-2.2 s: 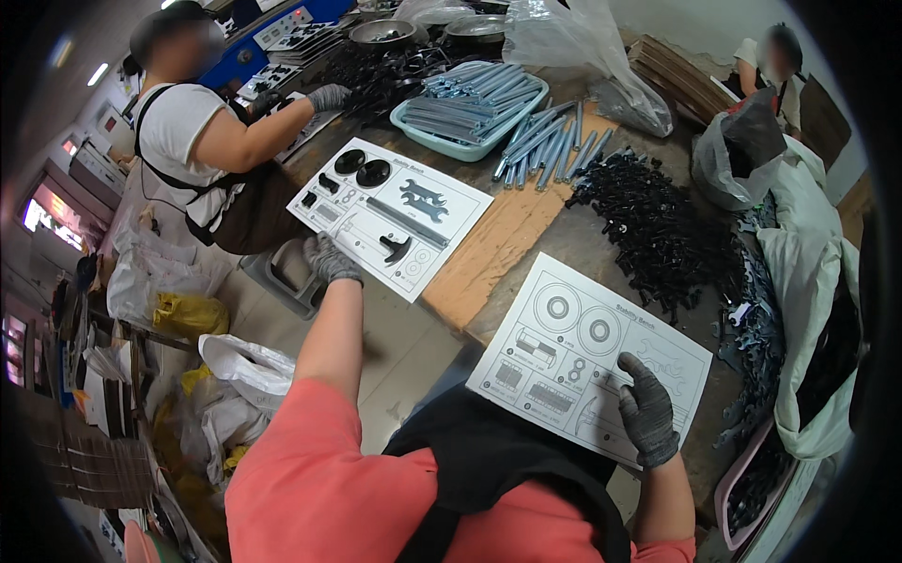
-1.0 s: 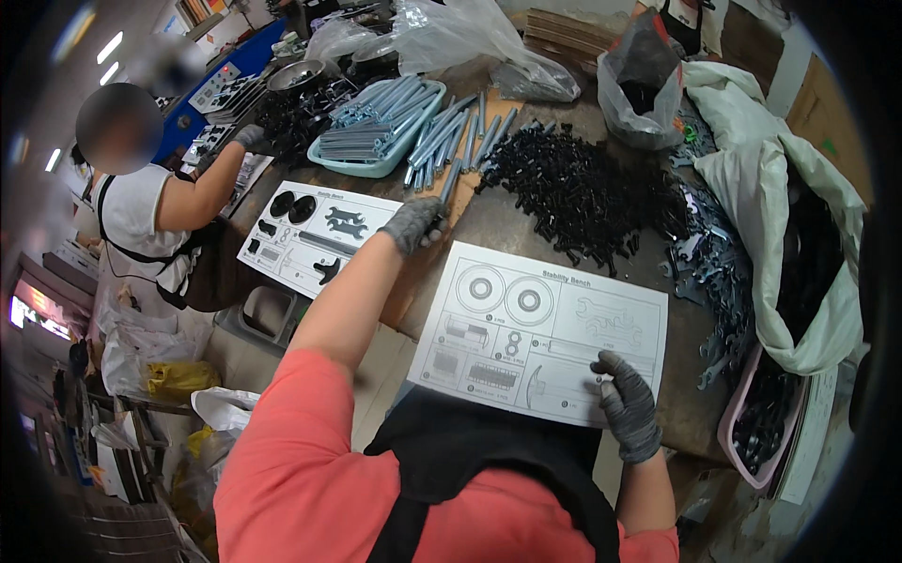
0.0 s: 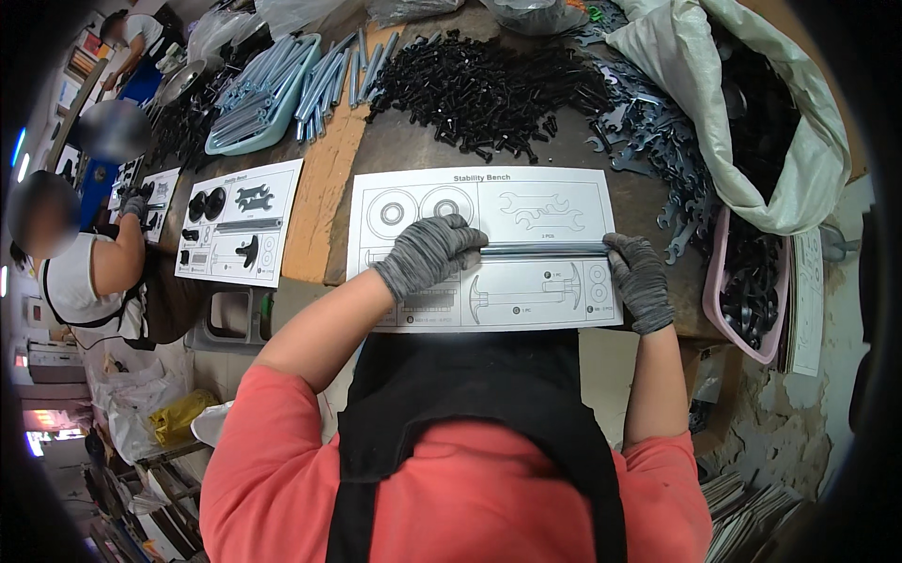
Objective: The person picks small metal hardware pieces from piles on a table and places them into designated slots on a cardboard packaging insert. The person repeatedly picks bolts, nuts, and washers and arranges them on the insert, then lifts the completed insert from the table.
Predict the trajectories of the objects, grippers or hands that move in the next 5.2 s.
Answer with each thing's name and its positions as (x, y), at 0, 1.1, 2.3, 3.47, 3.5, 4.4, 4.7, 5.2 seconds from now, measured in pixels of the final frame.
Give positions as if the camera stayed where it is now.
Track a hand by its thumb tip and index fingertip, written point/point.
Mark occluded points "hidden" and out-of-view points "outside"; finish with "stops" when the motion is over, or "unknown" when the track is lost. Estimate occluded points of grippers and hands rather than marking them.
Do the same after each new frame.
flat silver wrench: hidden hidden (477, 198) (540, 205) stops
black T-shaped handle: hidden hidden hidden hidden hidden hidden (743, 274) (639, 271)
left hand: (475, 256)/(480, 240) (474, 245)/(485, 234) (486, 185)/(487, 180) (505, 213)/(520, 198) (505, 214)/(521, 199) (448, 233)/(458, 202) (429, 251)/(437, 224) (428, 266)/(434, 245)
right hand: (613, 255)/(609, 240) (635, 144)/(632, 138) (574, 223)/(568, 216) (571, 225)/(574, 205) (571, 226)/(575, 205) (741, 266)/(750, 264) (722, 278)/(733, 272) (640, 263)/(641, 252)

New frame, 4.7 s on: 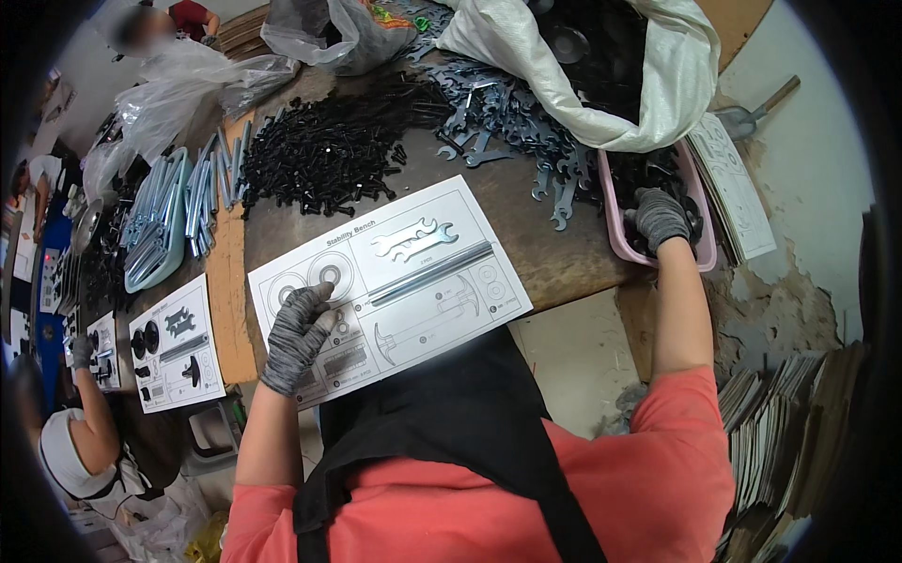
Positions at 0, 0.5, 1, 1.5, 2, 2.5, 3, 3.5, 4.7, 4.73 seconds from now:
black T-shaped handle: (648, 201) (523, 255) (460, 304) stops
black round disc: hidden hidden hidden hidden hidden hidden (613, 90) (362, 237) (290, 299) (289, 298)
black round disc: hidden hidden hidden hidden hidden hidden (617, 91) (355, 238) (331, 276) (331, 276)
left hand: (330, 318)/(329, 291) (336, 331)/(335, 310) (338, 333)/(338, 311) (337, 335)/(336, 315) (337, 334)/(335, 313) (335, 334)/(335, 314) (336, 334)/(338, 315) (349, 263)/(347, 234) (292, 276)/(277, 254) (296, 267)/(282, 244)
right hand: (629, 215)/(639, 204) (524, 247)/(524, 235) (471, 312)/(464, 287) (476, 309)/(468, 284) (635, 93)/(621, 76) (605, 93)/(611, 91) (597, 94)/(601, 79) (379, 209)/(357, 210) (374, 215)/(372, 191) (380, 209)/(377, 184)

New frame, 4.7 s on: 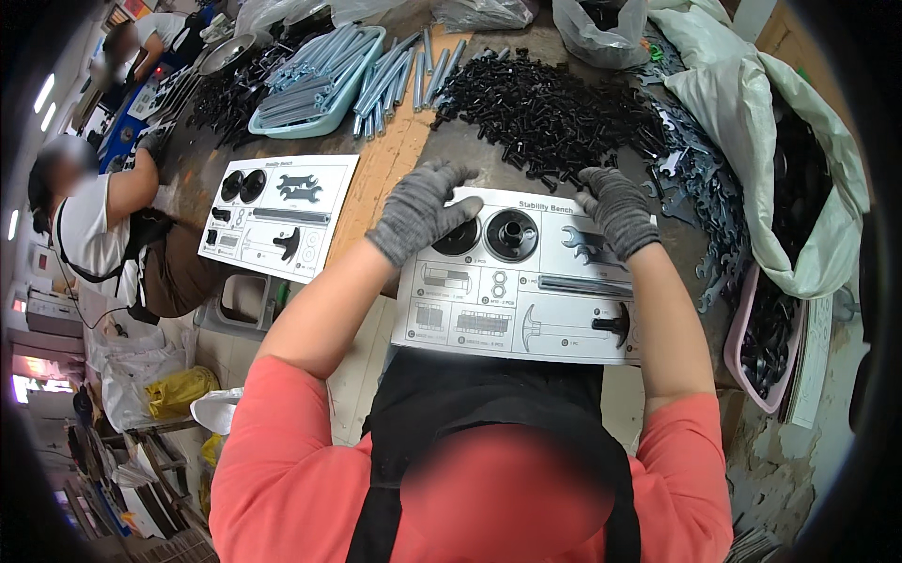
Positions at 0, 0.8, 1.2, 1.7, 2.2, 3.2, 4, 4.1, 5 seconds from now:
small black bolts: hidden hidden (541, 167) (432, 284) (434, 286) (407, 299) (433, 309) (432, 308) (423, 317)
small black bolts: hidden hidden (587, 170) (460, 296) (445, 306) hidden (446, 313) (446, 312) (431, 318)
left hand: (480, 206)/(473, 176) (522, 158)/(536, 146) (535, 172)/(534, 167) (423, 302)/(423, 288) (426, 288)/(422, 276) (400, 299)/(411, 273) (434, 326)/(438, 294) (432, 327)/(436, 294) (436, 337)/(428, 298)
right hand: (573, 199)/(579, 176) (588, 178)/(589, 163) (589, 181)/(589, 166) (466, 301)/(467, 290) (460, 324)/(461, 304) (417, 306)/(415, 295) (457, 326)/(466, 318) (456, 327)/(466, 319) (589, 182)/(595, 170)

